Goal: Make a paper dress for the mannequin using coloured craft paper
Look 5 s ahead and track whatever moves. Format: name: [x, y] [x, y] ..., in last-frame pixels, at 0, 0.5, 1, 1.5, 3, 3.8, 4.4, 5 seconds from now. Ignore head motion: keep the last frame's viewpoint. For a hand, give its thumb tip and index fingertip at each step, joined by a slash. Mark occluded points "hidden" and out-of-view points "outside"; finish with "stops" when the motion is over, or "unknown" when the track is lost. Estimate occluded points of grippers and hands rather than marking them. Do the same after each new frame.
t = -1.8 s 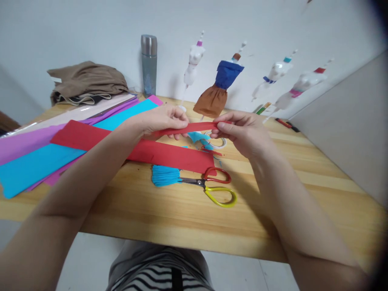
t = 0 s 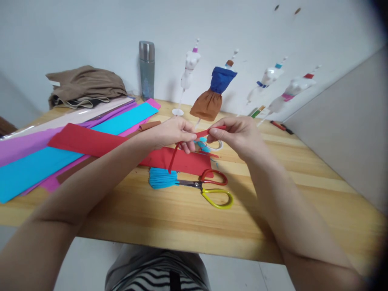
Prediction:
narrow red paper strip: [201, 134] [205, 119] [222, 96] [218, 93] [211, 94] [212, 97] [210, 96] [208, 96]
left hand: [195, 139]/[195, 146] [192, 123]/[188, 133] [206, 94]/[205, 104] [204, 92]/[203, 99] [202, 89]/[197, 91] [206, 91]/[201, 91] [200, 90]/[203, 88] [196, 89]/[199, 90]
right hand: [205, 132]/[209, 135] [220, 117]/[222, 120] [233, 95]/[236, 99] [228, 92]/[231, 96] [220, 87]/[224, 92] [218, 91]/[224, 92] [216, 92]/[223, 92] [215, 91]/[219, 93]

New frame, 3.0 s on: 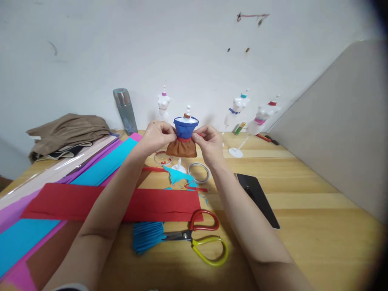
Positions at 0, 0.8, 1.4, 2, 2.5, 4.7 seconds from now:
narrow red paper strip: [184, 141] [185, 144] [183, 142] [182, 141] [182, 144] [164, 188]
mannequin in blue and brown paper dress: [184, 140] [185, 143] [183, 142] [182, 141] [182, 143] [167, 206]
left hand: [173, 138]/[169, 142] [177, 140]/[173, 140] [174, 137]/[176, 135] [171, 135]/[173, 136] unknown
right hand: [190, 134]/[196, 136] [189, 138]/[196, 137] [187, 140]/[194, 139] [186, 138]/[191, 139] [185, 138]/[188, 138] [162, 203]/[150, 185]

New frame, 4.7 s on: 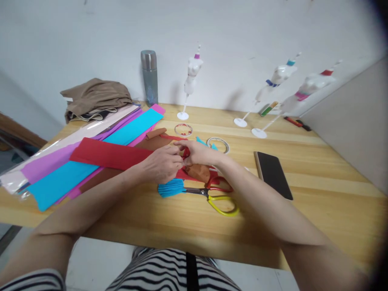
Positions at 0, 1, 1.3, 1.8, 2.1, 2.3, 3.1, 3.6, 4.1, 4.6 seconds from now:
narrow red paper strip: [185, 153] [188, 148] [189, 147] [187, 150] [188, 147] stops
mannequin in blue and brown paper dress: [187, 167] [190, 158] [189, 159] stops
right hand: [182, 164]/[171, 148] [198, 142]/[188, 139] [198, 136]/[189, 135] [197, 141]/[190, 142] [194, 135]/[189, 136] [193, 135]/[188, 137] [198, 134]/[189, 132] [198, 134]/[191, 134] [201, 136]/[194, 136] [199, 138]/[197, 138]

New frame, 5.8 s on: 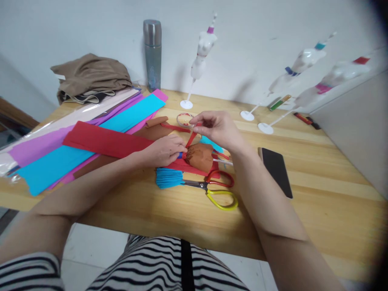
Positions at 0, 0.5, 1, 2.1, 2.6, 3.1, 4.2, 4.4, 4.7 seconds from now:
narrow red paper strip: [190, 141] [189, 143] [187, 146] [183, 152] [183, 155] [183, 160] [184, 156] stops
white tape roll: [224, 139] [224, 139] [224, 139] [224, 139] [224, 139] [224, 138] [223, 135] [225, 129] [227, 122]
left hand: [180, 152]/[186, 154] [184, 150]/[185, 155] [180, 149]/[184, 152] [184, 148]/[183, 148] [179, 150]/[180, 153] [181, 150]/[185, 152] [182, 134]/[184, 136] [186, 130]/[190, 134] [201, 119]/[208, 115]
right hand: [192, 130]/[192, 128] [193, 132]/[190, 131] [191, 137]/[186, 137] [183, 149]/[180, 145] [183, 159]/[178, 165] [196, 150]/[192, 153] [231, 144]/[232, 142] [235, 135]/[236, 136] [242, 129]/[243, 128]

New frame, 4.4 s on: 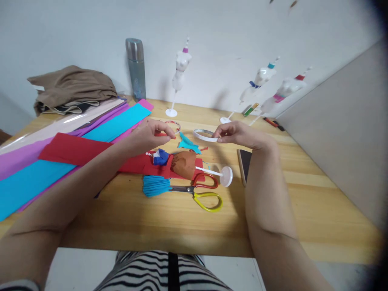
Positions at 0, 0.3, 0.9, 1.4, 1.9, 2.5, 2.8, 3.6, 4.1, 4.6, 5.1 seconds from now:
white tape roll: [206, 135] [206, 129] [209, 124] [202, 121] [196, 116] [192, 123] [191, 122] [197, 118] stops
left hand: [169, 137]/[173, 141] [182, 127]/[189, 123] [189, 122]/[192, 122] [187, 124]/[190, 126] [182, 117]/[188, 106] [188, 129]/[181, 120] [189, 127]/[183, 120] [178, 121]/[181, 124] [182, 129]/[189, 130] [183, 126]/[185, 131] [182, 127]/[184, 137]
right hand: [214, 140]/[216, 141] [217, 135]/[219, 134] [228, 129]/[225, 127] [211, 130]/[205, 120] [205, 128]/[202, 134] [201, 135]/[201, 136] [197, 134]/[200, 135] [197, 126]/[203, 133] [195, 127]/[199, 132] stops

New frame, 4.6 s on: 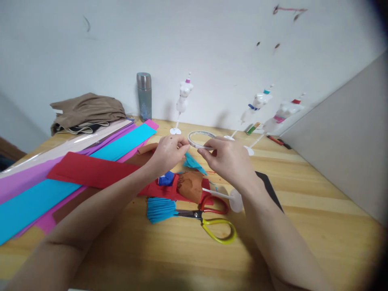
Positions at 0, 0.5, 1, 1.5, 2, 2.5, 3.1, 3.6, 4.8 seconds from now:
white tape roll: [202, 140] [202, 138] [201, 139] [203, 139] [210, 138] [204, 140] [203, 142] [202, 142] [201, 146]
left hand: [189, 146]/[191, 150] [188, 148]/[190, 157] [183, 148]/[182, 156] [190, 149]/[188, 157] [185, 149]/[183, 155] [189, 151]/[190, 150] [190, 153]/[189, 152] [185, 155]/[187, 157] [192, 149]/[187, 156]
right hand: [200, 148]/[204, 153] [198, 149]/[203, 155] [197, 150]/[202, 155] [203, 148]/[207, 154] [208, 146]/[214, 153] [204, 149]/[208, 155] [202, 151]/[207, 156] [201, 151]/[205, 156] [202, 153]/[210, 160]

